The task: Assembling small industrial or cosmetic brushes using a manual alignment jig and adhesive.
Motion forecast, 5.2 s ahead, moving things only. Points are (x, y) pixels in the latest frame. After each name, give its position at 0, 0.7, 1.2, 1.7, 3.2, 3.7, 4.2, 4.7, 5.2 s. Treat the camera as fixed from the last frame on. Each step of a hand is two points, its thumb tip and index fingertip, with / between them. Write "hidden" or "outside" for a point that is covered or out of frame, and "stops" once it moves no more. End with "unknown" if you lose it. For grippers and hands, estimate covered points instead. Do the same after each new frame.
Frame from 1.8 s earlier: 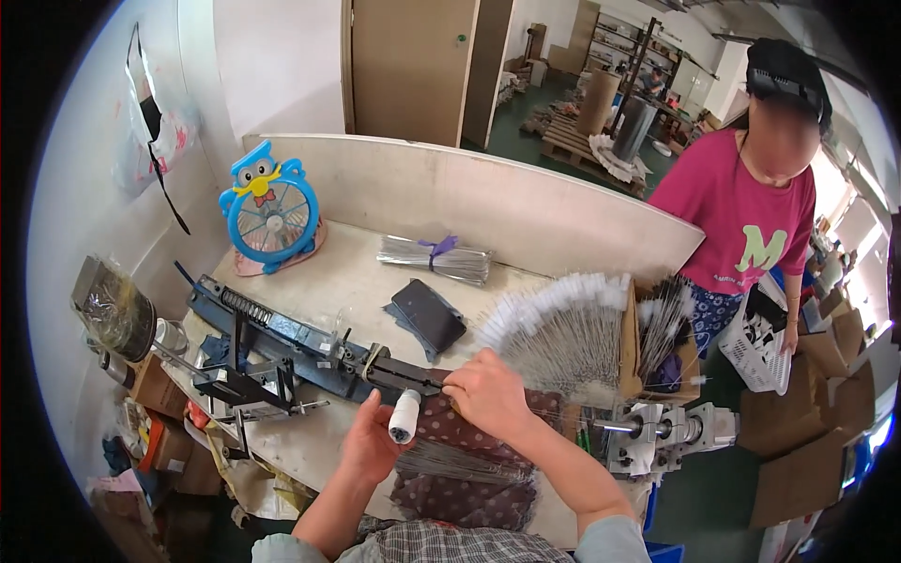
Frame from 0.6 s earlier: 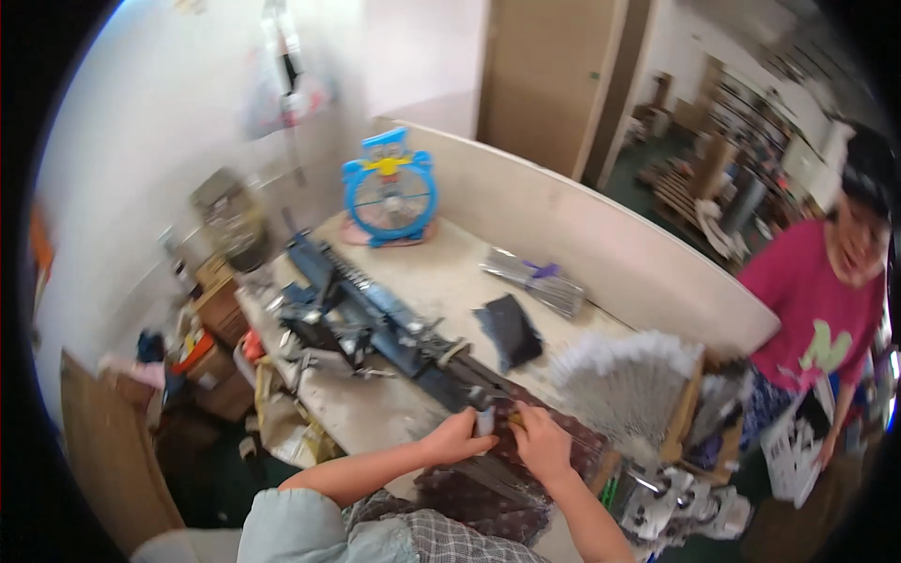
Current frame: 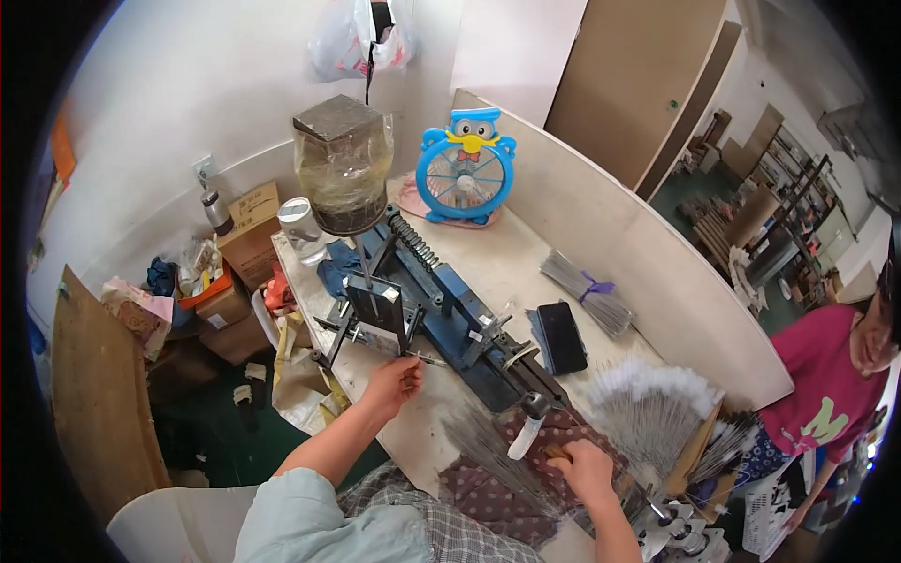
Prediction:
small brass bristle comb: (558, 453) (608, 450) (600, 435) (572, 429) (575, 415) stops
white bristle tuft on wire brush: (418, 359) (588, 438) (571, 418) (568, 417) (573, 422) stops
left hand: (416, 358)/(420, 367) (578, 444)/(580, 450) (562, 424)/(564, 431) (557, 415)/(565, 434) (556, 419)/(563, 417) (554, 422)/(558, 420) (552, 412)/(563, 416) (542, 411)/(559, 421) (565, 422)/(567, 422)
right hand: (551, 463)/(564, 453) (615, 460)/(618, 449) (611, 450)/(617, 440) (582, 427)/(580, 421) (573, 432)/(585, 415) (569, 439)/(580, 427) (570, 435)/(583, 417) (565, 429)/(585, 412) (576, 439)/(585, 424)

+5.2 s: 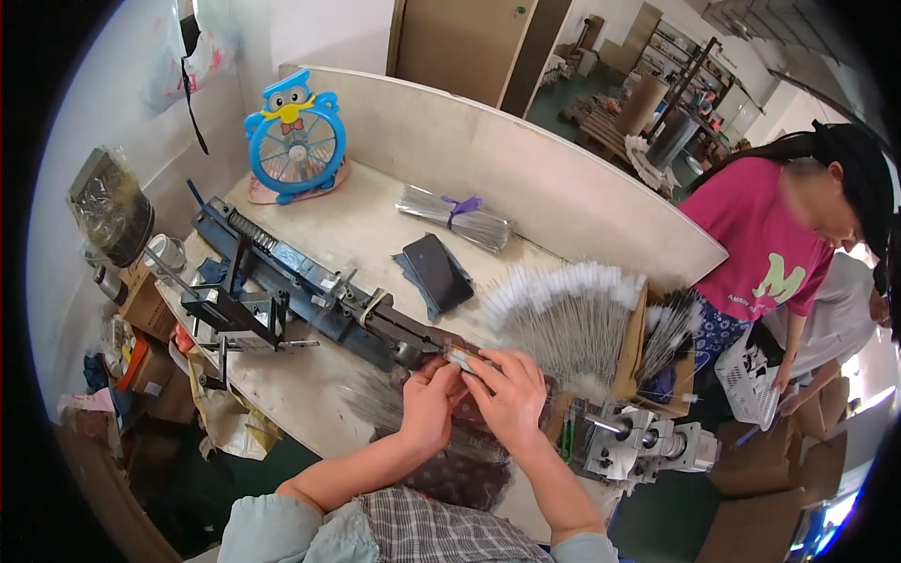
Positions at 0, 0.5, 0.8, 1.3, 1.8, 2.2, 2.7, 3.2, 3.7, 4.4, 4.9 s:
white-wrapped jig lever handle: hidden hidden hidden (409, 394) (409, 394) (401, 386) (351, 353) (351, 353) (380, 368) (416, 387) (417, 387)
small brass bristle comb: (462, 355) (464, 357) (465, 363) (453, 372) (453, 372) (453, 372) (453, 372) (453, 372) (453, 372) hidden hidden
white bristle tuft on wire brush: (462, 362) (463, 363) (463, 365) (465, 369) (465, 369) (465, 369) (465, 369) (466, 382) hidden hidden hidden
thin folded metal wire: hidden hidden hidden hidden hidden hidden (435, 431) (553, 382) (516, 382) (429, 349) (458, 361)
left hand: (455, 363)/(458, 362) (439, 358)/(455, 360) (412, 352)/(454, 357) (360, 374)/(368, 366) (193, 350)/(198, 349) (393, 385)/(403, 379) (362, 381)/(380, 403) (550, 412)/(553, 404) (535, 401)/(544, 384) (395, 347)/(417, 382) (412, 375)/(417, 368)
right hand: (474, 377)/(475, 360) (484, 383)/(493, 364) (496, 392)/(499, 381) (510, 439)/(513, 430) (490, 448)/(492, 449) (498, 444)/(501, 441) (502, 455)/(503, 446) (610, 421)/(611, 407) (569, 407)/(570, 402) (441, 358)/(445, 355) (456, 396)/(461, 390)

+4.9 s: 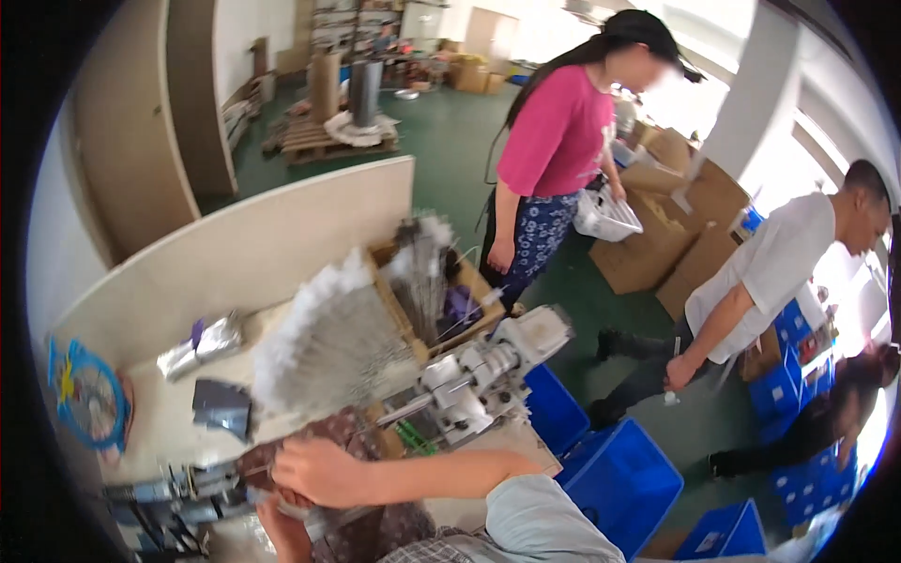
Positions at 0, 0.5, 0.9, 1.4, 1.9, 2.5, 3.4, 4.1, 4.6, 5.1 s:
small brass bristle comb: hidden hidden hidden (294, 447) (299, 439) (276, 448) (276, 456) stops
thin folded metal wire: (286, 458) (327, 443) stops
left hand: (271, 494)/(273, 485) (215, 530)/(226, 525) (204, 540)/(214, 552) (214, 512)/(228, 517) (289, 453)/(303, 456) (281, 464)/(289, 463) (252, 476)/(277, 459) (277, 464)/(279, 455) stops
right hand: (296, 489)/(294, 481) (283, 467)/(281, 460) (316, 490)/(312, 476) (307, 449)/(304, 438) (312, 439)/(307, 431) (283, 445)/(284, 439) (281, 462)/(274, 446) (298, 461)/(282, 452) (297, 468)/(277, 454) (286, 470)/(266, 456)

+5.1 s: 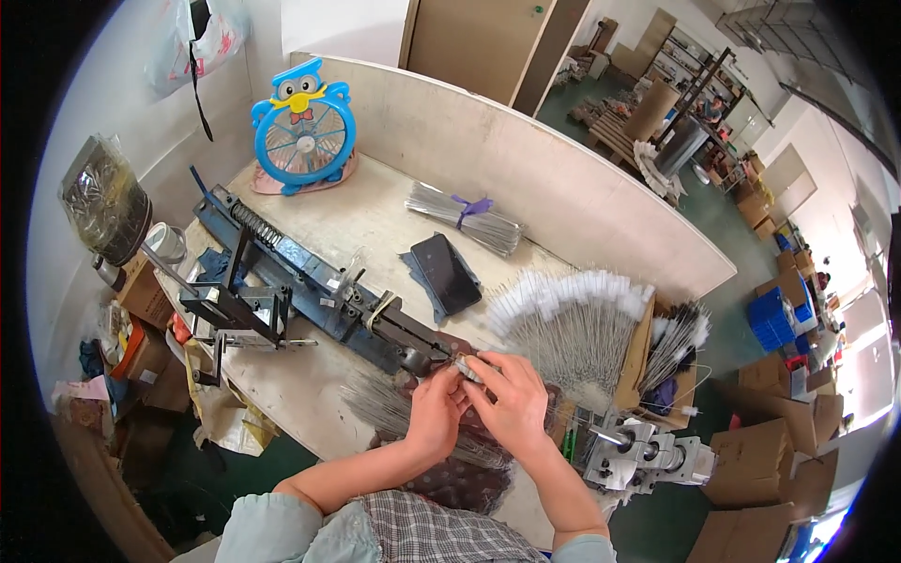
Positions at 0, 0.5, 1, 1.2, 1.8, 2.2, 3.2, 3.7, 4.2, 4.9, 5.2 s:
white-wrapped jig lever handle: (440, 404) (440, 404) (440, 404) (440, 404) (440, 404) (440, 404) (440, 404) (453, 401) (358, 350) (358, 350) (400, 382)
white bristle tuft on wire brush: (467, 370) (466, 370) (467, 370) (468, 371) (475, 370) (476, 375) (485, 381) (485, 381) (485, 381) hidden hidden
thin folded metal wire: hidden hidden hidden hidden hidden hidden hidden hidden (589, 380) (489, 394) (431, 354)
left hand: (451, 371)/(464, 369) (441, 368)/(459, 370) (438, 367)/(457, 370) (442, 369)/(460, 374) (451, 366)/(463, 364) (422, 359)/(466, 368) (194, 358)/(208, 363) (476, 406)/(470, 404) (511, 446)/(516, 457) (525, 427)/(540, 408) (395, 379)/(416, 406)
right hand: (472, 384)/(474, 362) (474, 383)/(478, 366) (463, 375)/(470, 350) (470, 384)/(479, 361) (489, 390)/(497, 369) (502, 404)/(506, 391) (475, 455)/(477, 454) (521, 468)/(516, 452) (634, 419)/(635, 406) (558, 412)/(562, 405) (454, 368)/(460, 362)

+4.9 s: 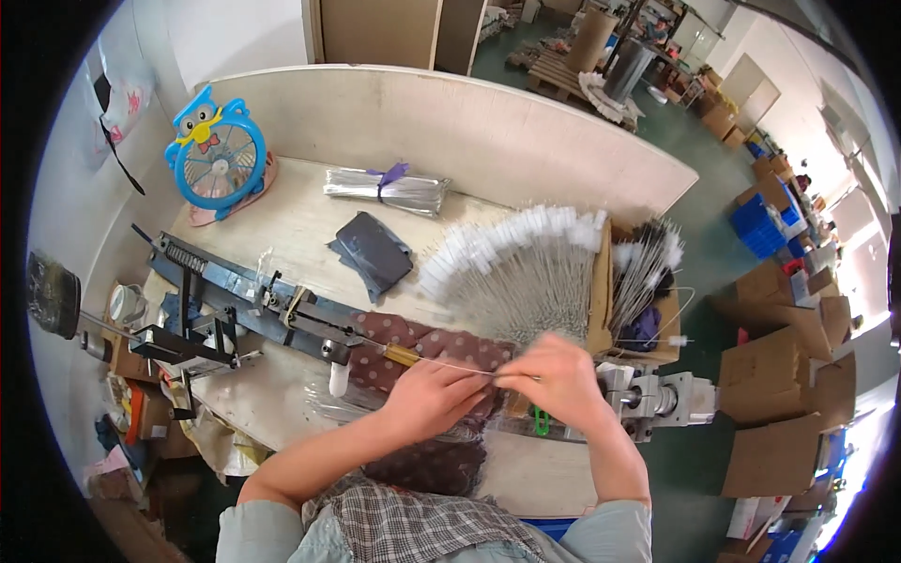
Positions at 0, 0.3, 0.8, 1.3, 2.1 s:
white-wrapped jig lever handle: (339, 379) (332, 376) (376, 387) (356, 373) (372, 383)
small brass bristle comb: (403, 356) (399, 355) (393, 352) (387, 350) (420, 395)
thin folded metal wire: (448, 365) (375, 338) (383, 335) (480, 353) (480, 353)
left hand: (479, 397)/(488, 374) (342, 372)/(368, 394) (372, 386)/(356, 393) (381, 388)/(370, 386) (250, 366)/(258, 370)
right hand: (505, 376)/(509, 367) (378, 350)/(384, 342) (379, 344)/(387, 340) (403, 361)/(397, 349) (429, 402)/(430, 390)

